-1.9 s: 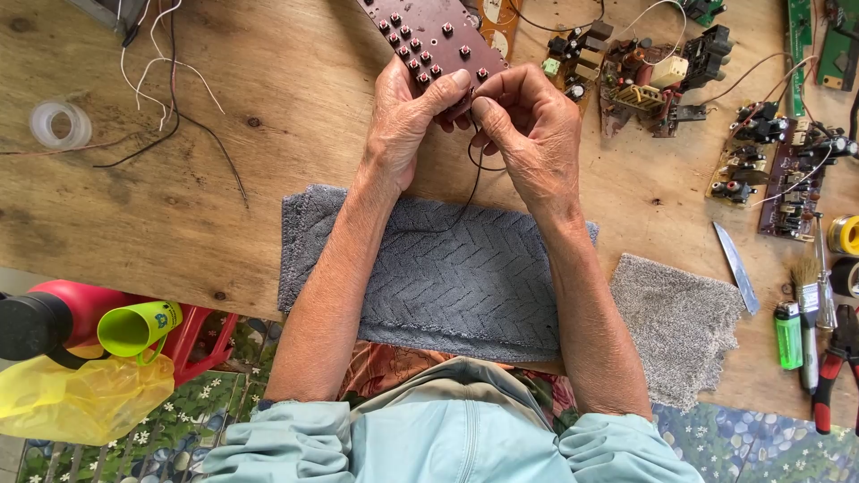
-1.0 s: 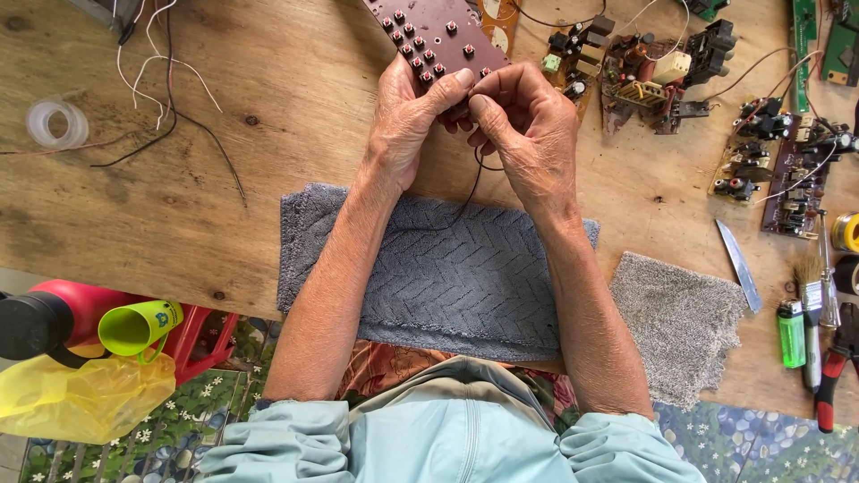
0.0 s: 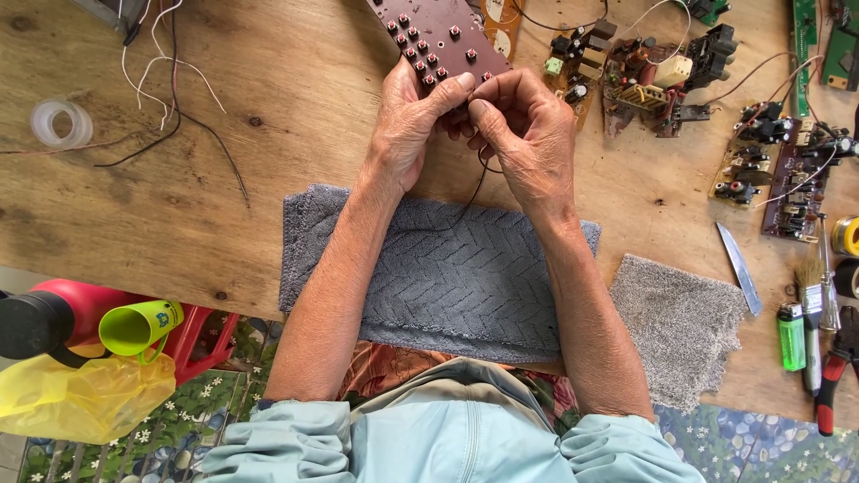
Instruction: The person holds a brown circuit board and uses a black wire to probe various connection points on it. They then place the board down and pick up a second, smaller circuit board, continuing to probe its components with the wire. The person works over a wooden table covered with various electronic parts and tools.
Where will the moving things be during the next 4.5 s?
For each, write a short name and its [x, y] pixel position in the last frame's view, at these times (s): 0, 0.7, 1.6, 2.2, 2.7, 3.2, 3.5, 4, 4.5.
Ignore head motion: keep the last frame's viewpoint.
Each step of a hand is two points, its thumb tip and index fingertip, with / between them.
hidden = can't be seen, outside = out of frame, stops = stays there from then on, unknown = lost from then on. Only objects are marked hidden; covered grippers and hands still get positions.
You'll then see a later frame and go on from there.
maroon circuit board with buttons and display: [425, 19] [427, 17] [421, 14] [416, 2] outside outside outside outside outside
left hand: [471, 78]/[458, 79] [473, 78]/[460, 93] [453, 57]/[453, 69] [447, 66]/[438, 63] [448, 58]/[438, 64] [460, 67]/[438, 67] [460, 75]/[436, 63] [470, 75]/[441, 55] [471, 80]/[443, 53]
right hand: [472, 100]/[476, 106] [473, 98]/[475, 107] [481, 98]/[484, 95] [483, 97]/[487, 83] [466, 113]/[474, 92] [465, 115]/[468, 112] [464, 115]/[469, 110] [469, 110]/[474, 108] [469, 109]/[475, 104]

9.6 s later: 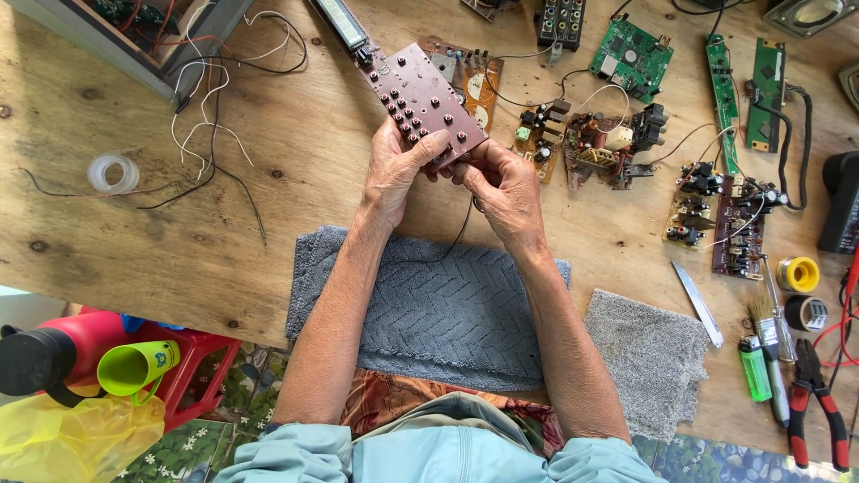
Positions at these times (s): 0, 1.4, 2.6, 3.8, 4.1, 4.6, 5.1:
left hand: [445, 130]/[429, 125] [447, 135]/[436, 131] stops
right hand: [449, 163]/[451, 158] [453, 163]/[455, 158] [465, 156]/[470, 155] [461, 163]/[466, 160] [478, 155]/[480, 149] [463, 152]/[470, 140] [461, 153]/[468, 149]

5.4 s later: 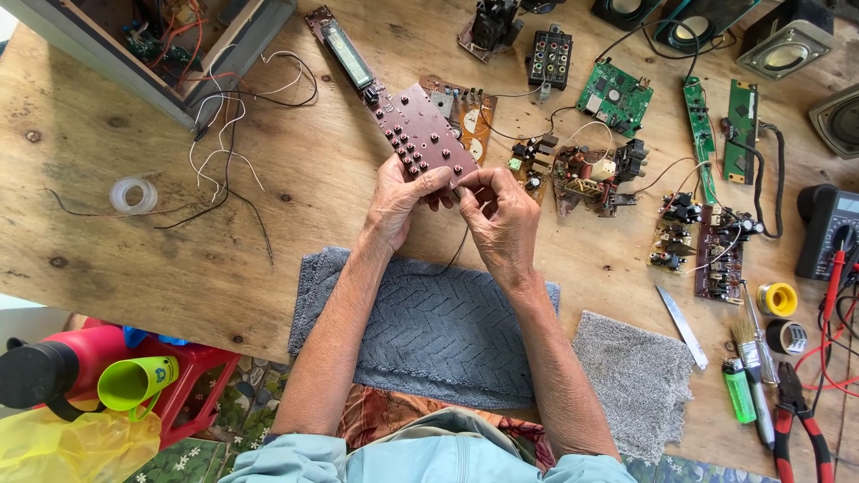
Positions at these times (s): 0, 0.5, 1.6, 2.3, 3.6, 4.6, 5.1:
left hand: [451, 172]/[440, 167] [449, 173]/[438, 162] [453, 179]/[437, 164] [457, 171]/[436, 145] [457, 177]/[437, 149] [461, 180]/[441, 144] [455, 169]/[436, 148]

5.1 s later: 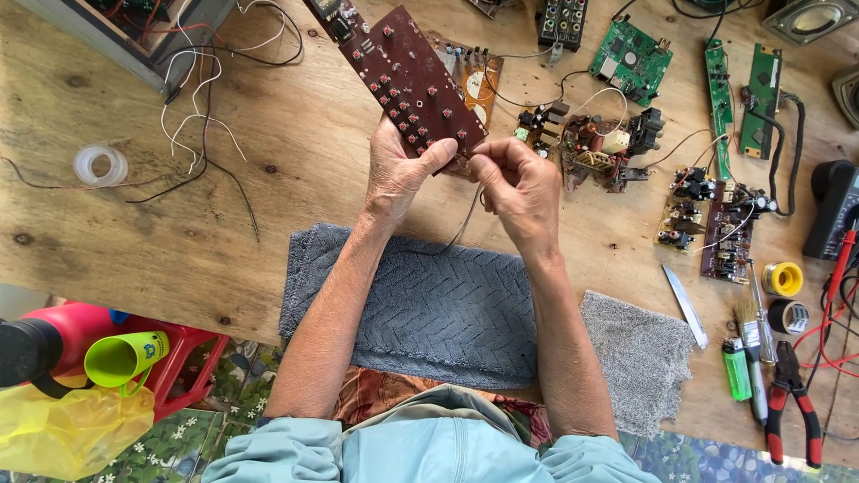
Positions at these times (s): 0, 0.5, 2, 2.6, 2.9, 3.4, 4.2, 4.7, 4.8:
thin black wire: [471, 211] [471, 211] [468, 222] [461, 220] [458, 215] [463, 211] [453, 158] [467, 187] [467, 189]
left hand: [456, 137]/[436, 113] [457, 133]/[437, 112] [463, 154]/[450, 110] [458, 159]/[449, 133] [456, 154]/[444, 128] [455, 140]/[436, 117] [448, 134]/[433, 105] [450, 133]/[433, 114] [453, 137]/[436, 114]
right hand: [473, 155]/[474, 155] [473, 161]/[477, 157] [468, 171]/[463, 176] [464, 176]/[461, 177] [464, 169]/[462, 167] [473, 155]/[470, 159] [466, 158]/[456, 157] [467, 151]/[467, 159] [466, 153]/[467, 163]

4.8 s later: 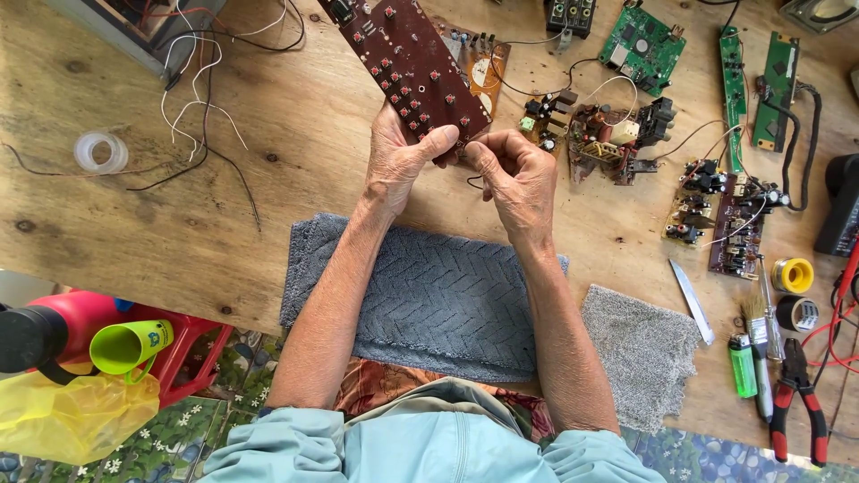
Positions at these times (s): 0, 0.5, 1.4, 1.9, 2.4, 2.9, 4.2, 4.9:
maroon circuit board with buttons and display: [407, 47] [410, 56] [410, 56] [414, 61] [411, 74] [394, 80] [390, 86] [358, 83]
thin black wire: [471, 181] [465, 152] [484, 182] [504, 133] [545, 186] [529, 179] [463, 239] [431, 229]
left hand: [458, 127]/[441, 104] [463, 131]/[447, 116] [463, 131]/[447, 97] [461, 135]/[448, 110] [449, 128]/[440, 119] [416, 95]/[394, 79] [392, 104]/[387, 63] [346, 106]/[328, 62]
right hand: [471, 144]/[471, 155] [473, 150]/[473, 153] [466, 143]/[463, 153] [455, 152]/[463, 155] [457, 154]/[462, 158] [446, 163]/[449, 168] [476, 168]/[484, 146] [467, 173]/[469, 159]

